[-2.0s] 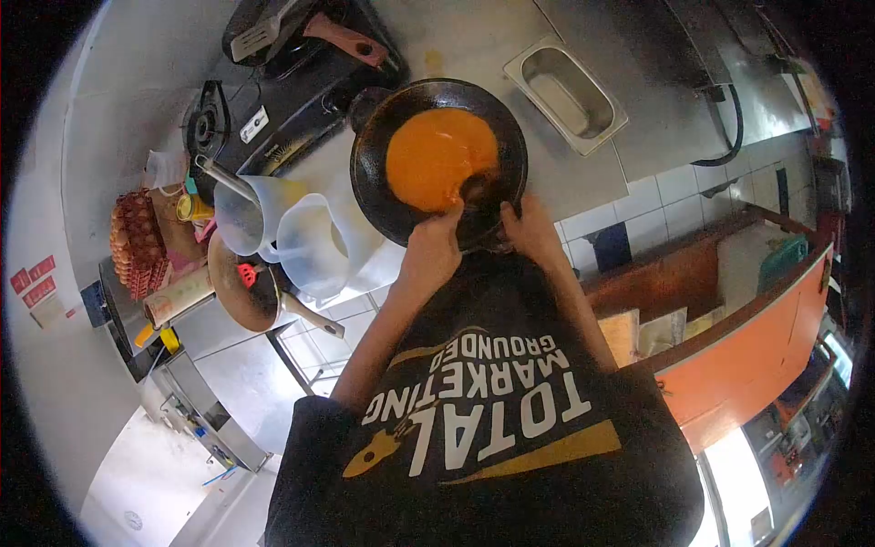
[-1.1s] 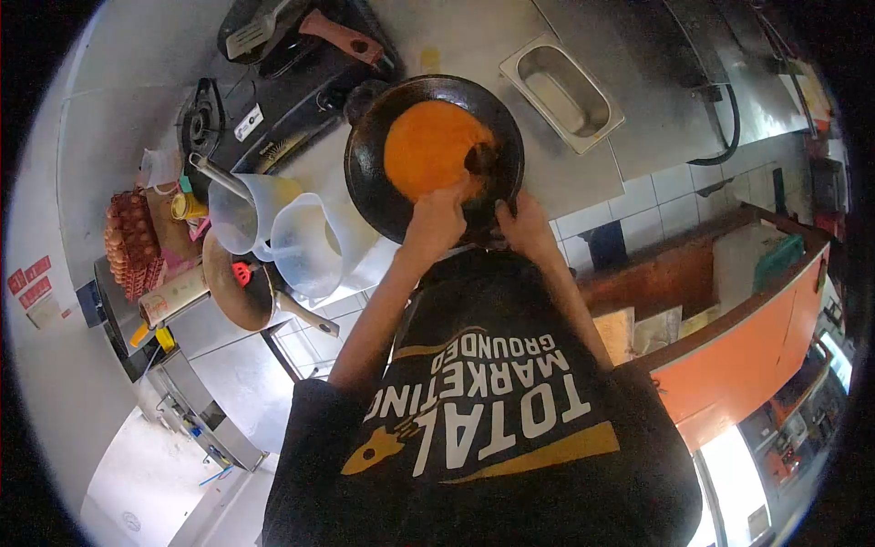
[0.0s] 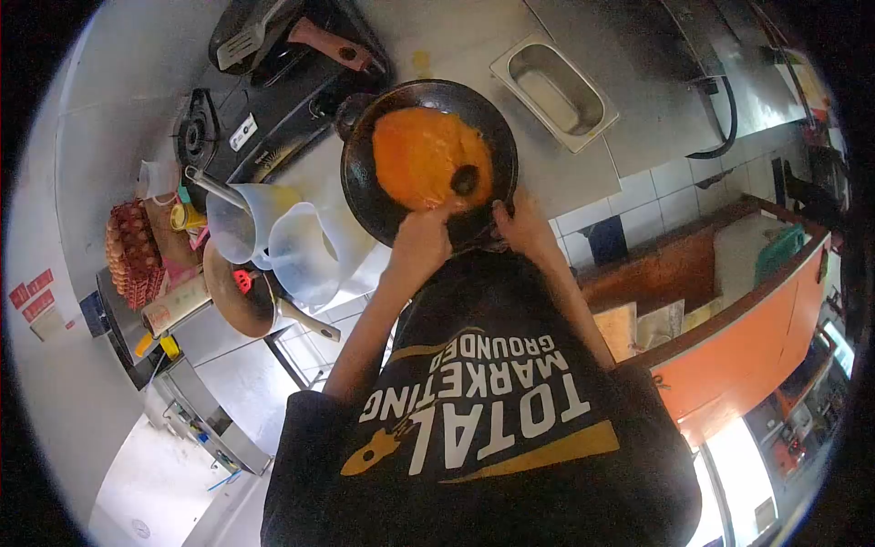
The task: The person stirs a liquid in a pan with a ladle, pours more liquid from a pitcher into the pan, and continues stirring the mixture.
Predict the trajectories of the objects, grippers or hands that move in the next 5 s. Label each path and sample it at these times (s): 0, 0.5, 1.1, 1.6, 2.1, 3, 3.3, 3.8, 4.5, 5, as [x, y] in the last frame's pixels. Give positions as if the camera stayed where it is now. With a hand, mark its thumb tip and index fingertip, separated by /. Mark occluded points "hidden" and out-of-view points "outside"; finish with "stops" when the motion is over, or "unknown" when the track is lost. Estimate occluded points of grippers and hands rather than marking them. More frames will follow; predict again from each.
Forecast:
small dark ladle: [455, 191] [424, 174] [404, 170] [448, 164] [439, 200] [459, 169] [455, 180] [479, 160] [453, 174] [461, 165]
left hand: [440, 225]/[452, 195] [416, 214]/[421, 181] [397, 203]/[400, 175] [433, 203]/[439, 181] [426, 232]/[436, 207] [447, 197]/[453, 178] [452, 206]/[455, 191] [468, 191]/[474, 163] [439, 203]/[449, 180] [447, 194]/[454, 173]

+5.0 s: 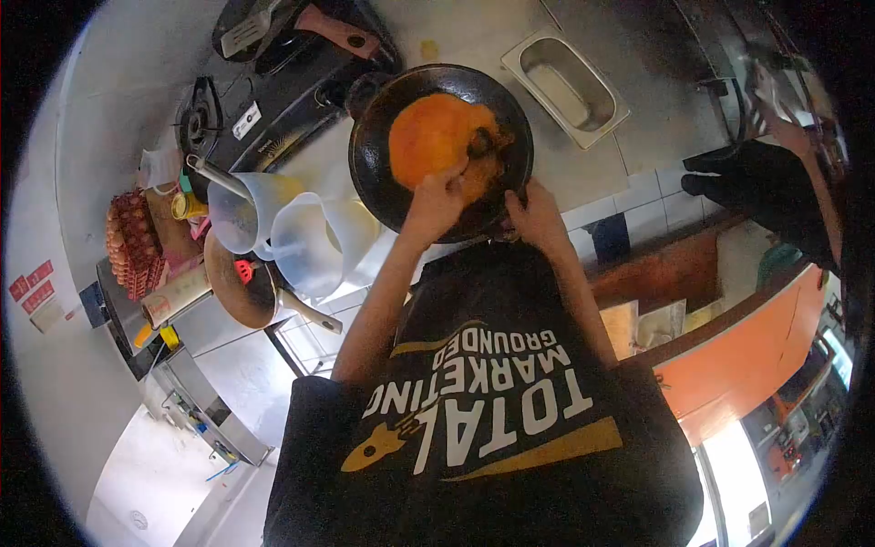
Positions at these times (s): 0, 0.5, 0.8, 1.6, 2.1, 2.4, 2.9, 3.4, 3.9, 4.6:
small dark ladle: [469, 157] [475, 139] [486, 176] [477, 171] [482, 189] [442, 136] [468, 185] [473, 166] [476, 191] [458, 195]
left hand: [454, 186]/[461, 165] [469, 165]/[472, 145] [471, 212]/[479, 175] [462, 207]/[472, 171] [471, 222]/[476, 199] [431, 178]/[432, 146] [458, 216]/[469, 193] [459, 201]/[470, 176] [460, 220]/[471, 188] [446, 220]/[453, 202]

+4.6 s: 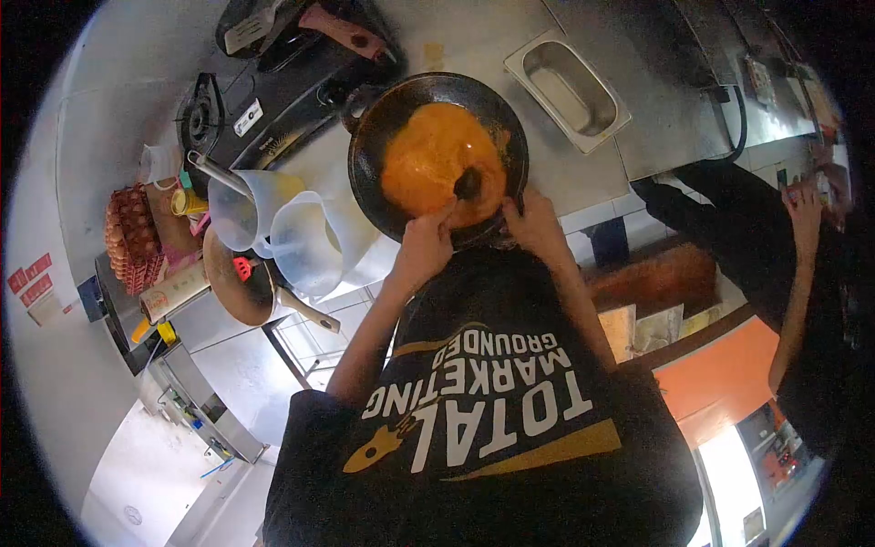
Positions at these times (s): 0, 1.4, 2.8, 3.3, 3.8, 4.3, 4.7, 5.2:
small dark ladle: [458, 197] [472, 183] [483, 191] [472, 206] [412, 148] [447, 199] [471, 209] [471, 209]
left hand: [445, 221]/[453, 204] [454, 211]/[465, 195] [468, 217]/[480, 196] [450, 230]/[465, 207] [409, 189]/[410, 160] [446, 235]/[445, 202] [455, 253]/[464, 212] [453, 248]/[460, 211]

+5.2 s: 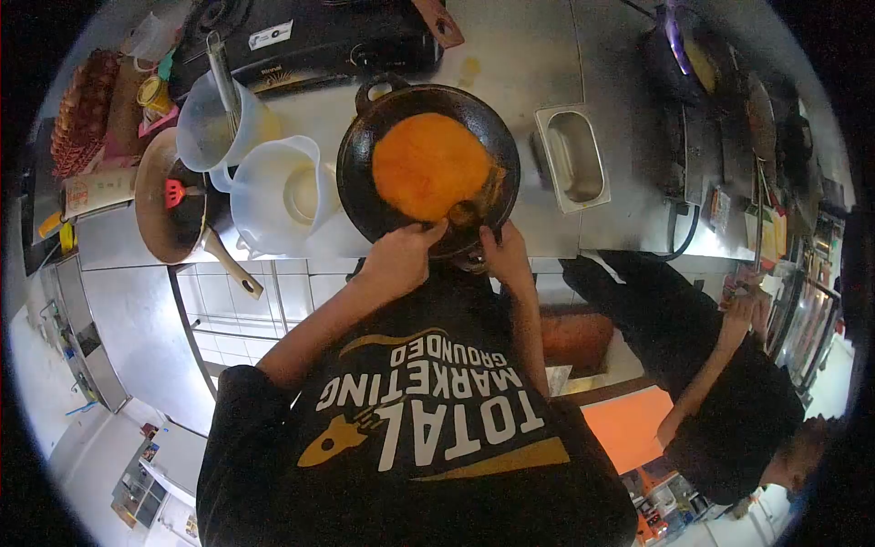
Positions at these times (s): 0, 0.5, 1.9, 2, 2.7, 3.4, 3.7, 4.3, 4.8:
small dark ladle: [453, 223] [456, 202] [474, 225] stops
translucent white plastic pitcher: [280, 196] [280, 196] [280, 196] [279, 195] [321, 193] [311, 179] [321, 182] [274, 195] [274, 195]
left hand: [422, 253]/[441, 221] [430, 234]/[444, 207] [234, 235]/[208, 225] [248, 232]/[237, 218] [326, 194]/[318, 161] [374, 201]/[364, 165] [309, 196]/[283, 168] [360, 267]/[348, 245] [504, 281]/[480, 228]

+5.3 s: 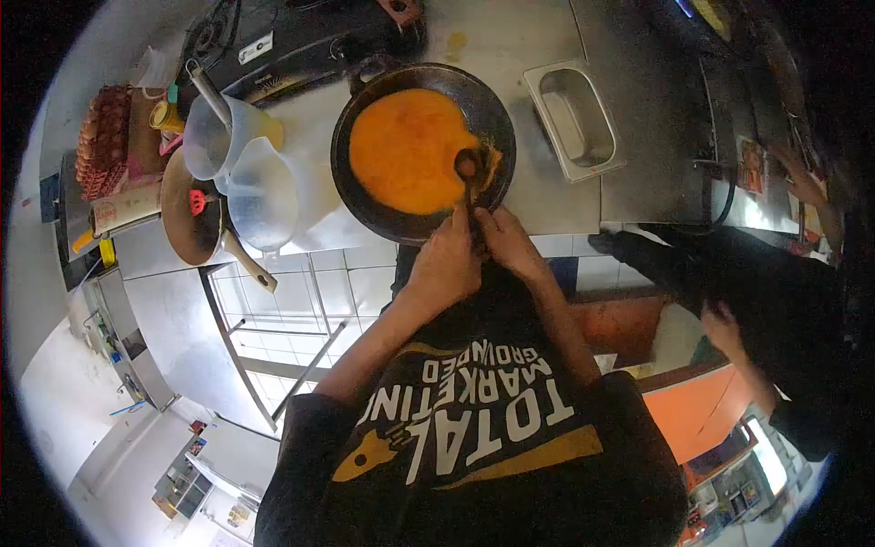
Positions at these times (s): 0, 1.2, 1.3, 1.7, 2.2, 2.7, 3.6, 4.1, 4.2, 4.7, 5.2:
small dark ladle: [469, 191] [456, 178] [459, 186] [433, 156] [441, 147] [462, 138] [457, 176] [400, 162] [415, 180] [467, 140] [457, 118]
left hand: [467, 247]/[457, 204] [423, 219]/[442, 187] [426, 227]/[445, 200] [416, 209]/[419, 172] [429, 198]/[428, 164] [442, 192]/[448, 158] [426, 227]/[441, 189] [375, 212]/[388, 176] [385, 230]/[400, 195] [440, 189]/[451, 155] [432, 175]/[446, 132]
right hand: [478, 208]/[479, 225] [499, 191]/[504, 190] [500, 190]/[505, 187] [497, 185]/[505, 186] [499, 183]/[506, 182] [501, 181]/[508, 184] [499, 181]/[506, 185] [497, 186]/[502, 186] [497, 188]/[504, 187] stops

